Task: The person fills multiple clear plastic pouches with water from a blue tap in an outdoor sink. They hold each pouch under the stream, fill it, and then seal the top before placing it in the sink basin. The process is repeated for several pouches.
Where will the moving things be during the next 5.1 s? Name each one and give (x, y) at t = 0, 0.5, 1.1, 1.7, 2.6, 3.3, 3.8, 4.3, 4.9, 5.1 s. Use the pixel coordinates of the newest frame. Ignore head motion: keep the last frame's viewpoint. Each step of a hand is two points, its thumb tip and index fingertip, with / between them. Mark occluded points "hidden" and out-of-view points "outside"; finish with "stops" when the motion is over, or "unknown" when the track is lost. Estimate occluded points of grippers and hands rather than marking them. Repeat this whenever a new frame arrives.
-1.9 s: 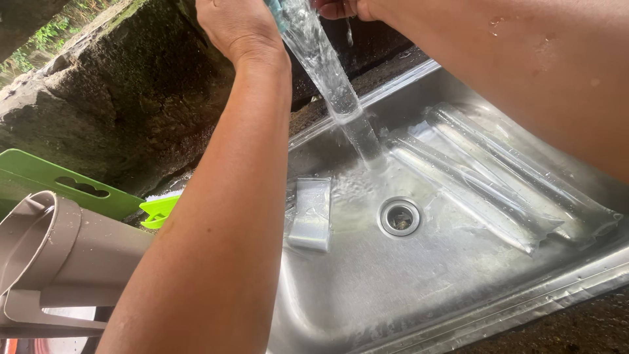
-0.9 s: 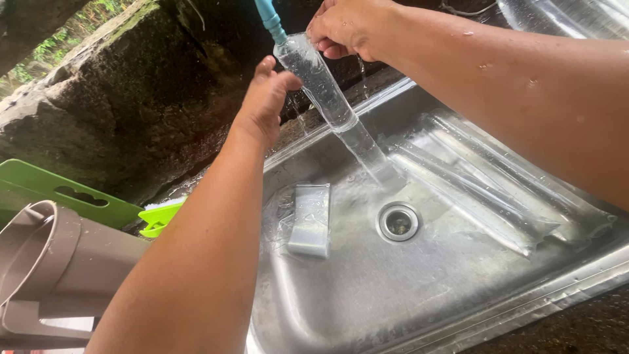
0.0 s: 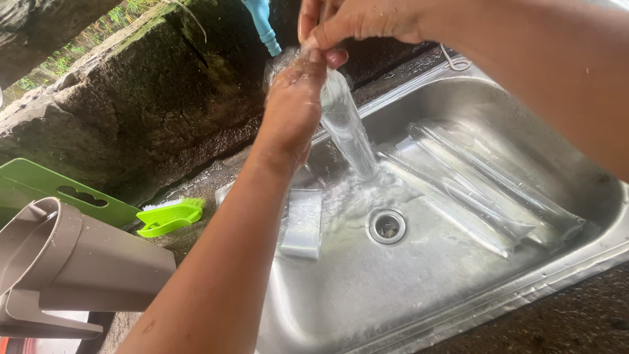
clear plastic pouch: (341, 120) (374, 145) (371, 206) (369, 288) (371, 282) (384, 296) (381, 270) (367, 262) (368, 268) (362, 269)
left hand: (315, 48)/(344, 56) (345, 11)/(347, 28) (343, 83)/(356, 131) (323, 176)/(323, 184) (360, 237)/(350, 192) (357, 248)/(374, 243) (361, 212)/(365, 219) (353, 172)/(345, 183) (332, 209)/(323, 205) (321, 207)/(318, 208)
right hand: (314, 46)/(315, 42) (392, 82)/(288, 110) (318, 204)/(347, 123) (318, 290)/(312, 184) (309, 216)/(325, 219) (354, 211)/(353, 206) (353, 175)/(354, 176) (350, 207)/(329, 203) (334, 187)/(356, 196) (339, 196)/(329, 191)

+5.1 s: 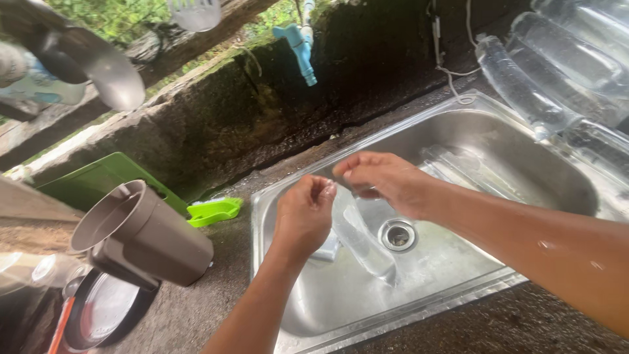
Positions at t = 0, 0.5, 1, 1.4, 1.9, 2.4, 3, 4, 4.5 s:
clear plastic pouch: (361, 239) (362, 221) (368, 220) (370, 217) (371, 214) (394, 196) (423, 217) (438, 202) (444, 210)
clear plastic pouch: hidden hidden hidden hidden hidden hidden hidden (300, 238) (311, 231)
left hand: (333, 187)/(331, 190) (345, 176)/(343, 180) (344, 185)/(340, 183) (347, 180)/(342, 178) (354, 174)/(346, 180) (366, 149)/(359, 164) (345, 206)/(334, 204) (294, 264)/(290, 261) (307, 240)/(284, 244)
right hand: (347, 181)/(340, 179) (347, 178)/(350, 175) (345, 182)/(339, 182) (348, 169)/(355, 176) (349, 168)/(345, 170) (368, 137)/(367, 134) (415, 224)/(403, 190) (447, 235)/(429, 209) (452, 249)/(430, 215)

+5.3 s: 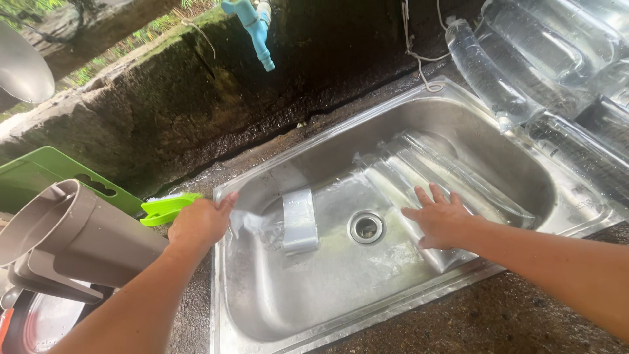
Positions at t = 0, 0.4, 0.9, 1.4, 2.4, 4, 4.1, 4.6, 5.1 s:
clear plastic pouch: (254, 224) (261, 225) (128, 160) (85, 169) (301, 168) (296, 128) (296, 129) (310, 128) (313, 128)
folded stack of empty plastic pouches: (300, 220) (300, 220) (295, 242) (300, 219) stops
blue plastic tap: (254, 26) (254, 26) (254, 26) (254, 26) (254, 26) (254, 26) (259, 65) (249, 35) (249, 35)
left hand: (233, 196)/(220, 218) (252, 213)/(244, 206) (34, 114)/(41, 130) (88, 174)/(95, 168) (300, 139)/(299, 144) (265, 68)/(266, 70) (265, 68)/(266, 70) (273, 64)/(273, 67) (279, 65)/(270, 67)
right hand: (421, 250)/(401, 208) (326, 225)/(318, 184) (297, 230)/(294, 219) (237, 252)/(238, 244) (297, 123)/(299, 144) (279, 60)/(285, 67) (279, 65)/(285, 70) (300, 69)/(306, 70) (304, 82)/(304, 79)

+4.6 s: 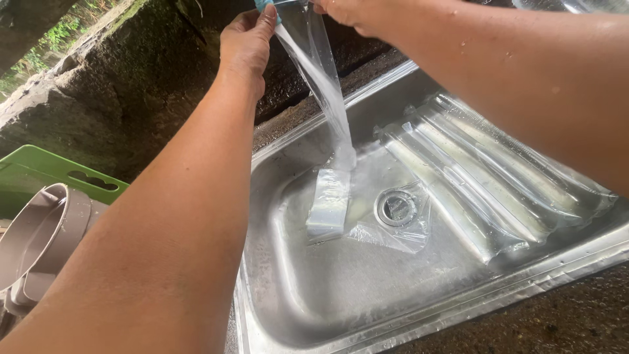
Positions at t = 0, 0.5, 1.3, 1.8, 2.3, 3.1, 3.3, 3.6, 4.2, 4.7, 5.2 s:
clear plastic pouch: (326, 90) (330, 90) (324, 92) (312, 93) (314, 87) (321, 82) (319, 82) (314, 81) (319, 98) (324, 95) (315, 85)
blue plastic tap: (265, 6) (265, 6) (265, 6) (265, 6) (265, 6) (265, 6) (265, 6) (265, 6) outside outside outside
right hand: (308, 11)/(315, 11) (314, 30)/(315, 25) (321, 30)/(319, 16) (333, 51)/(330, 38) (300, 16)/outside outside outside outside (217, 3)/outside (196, 22)/outside outside

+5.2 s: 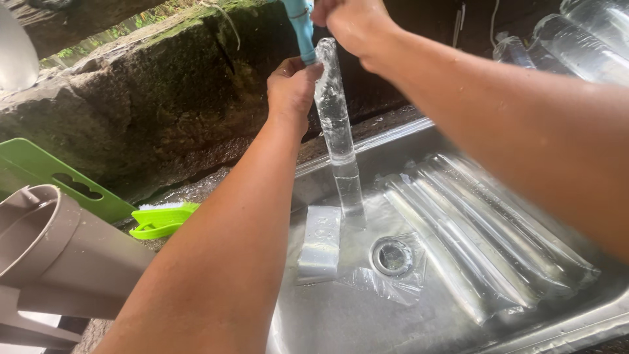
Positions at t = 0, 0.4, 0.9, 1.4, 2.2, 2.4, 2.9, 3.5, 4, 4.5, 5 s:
clear plastic pouch: (338, 136) (343, 143) (358, 145) (376, 151) (401, 250) (395, 260) (368, 255) (360, 244) (387, 246) (358, 225) (369, 221)
left hand: (319, 66)/(316, 61) (324, 65)/(320, 62) (351, 89)/(346, 84) (360, 76)/(384, 88) (399, 155)/(421, 167) (401, 186)/(410, 186) (328, 171)/(328, 179) (333, 201)/(342, 191) (387, 198)/(385, 207) (326, 154)/(324, 154) (348, 159)/(333, 159)
right hand: (323, 28)/(309, 21) (328, 68)/(323, 52) (339, 84)/(333, 79) (365, 21)/(329, 22) (402, 238)/(393, 161) (372, 237)/(390, 188) (320, 166)/(322, 161) (354, 160)/(353, 165) (354, 179)/(351, 185) (351, 179)/(314, 172) (353, 173)/(344, 174)

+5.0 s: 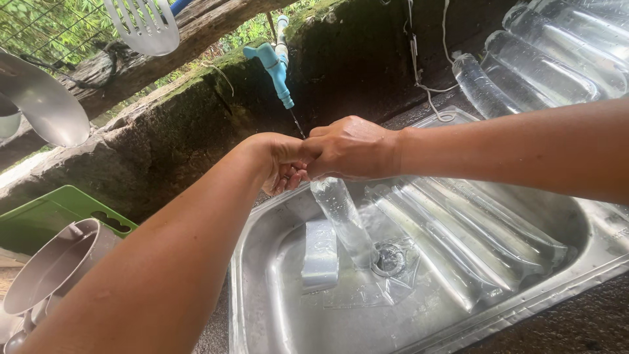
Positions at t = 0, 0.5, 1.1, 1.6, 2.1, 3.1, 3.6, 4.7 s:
clear plastic pouch: (343, 216) (349, 217) (346, 208) (350, 205) (351, 208) (356, 217) (365, 126) (485, 180)
clear plastic pouch: (381, 287) (381, 287) (381, 287) (381, 287) (381, 287) (381, 287) (381, 287) (386, 237)
left hand: (323, 169)/(310, 169) (329, 162)/(324, 161) (318, 159)/(316, 160) (328, 156)/(322, 157) (327, 163)/(320, 166) (324, 161)/(321, 171) (309, 89)/(307, 88) (364, 213)/(363, 213)
right hand: (321, 177)/(313, 178) (331, 155)/(343, 162) (323, 161)/(321, 158) (329, 152)/(324, 155) (325, 157)/(329, 161) (316, 150)/(319, 154) (382, 181)/(402, 124) (408, 214)/(396, 175)

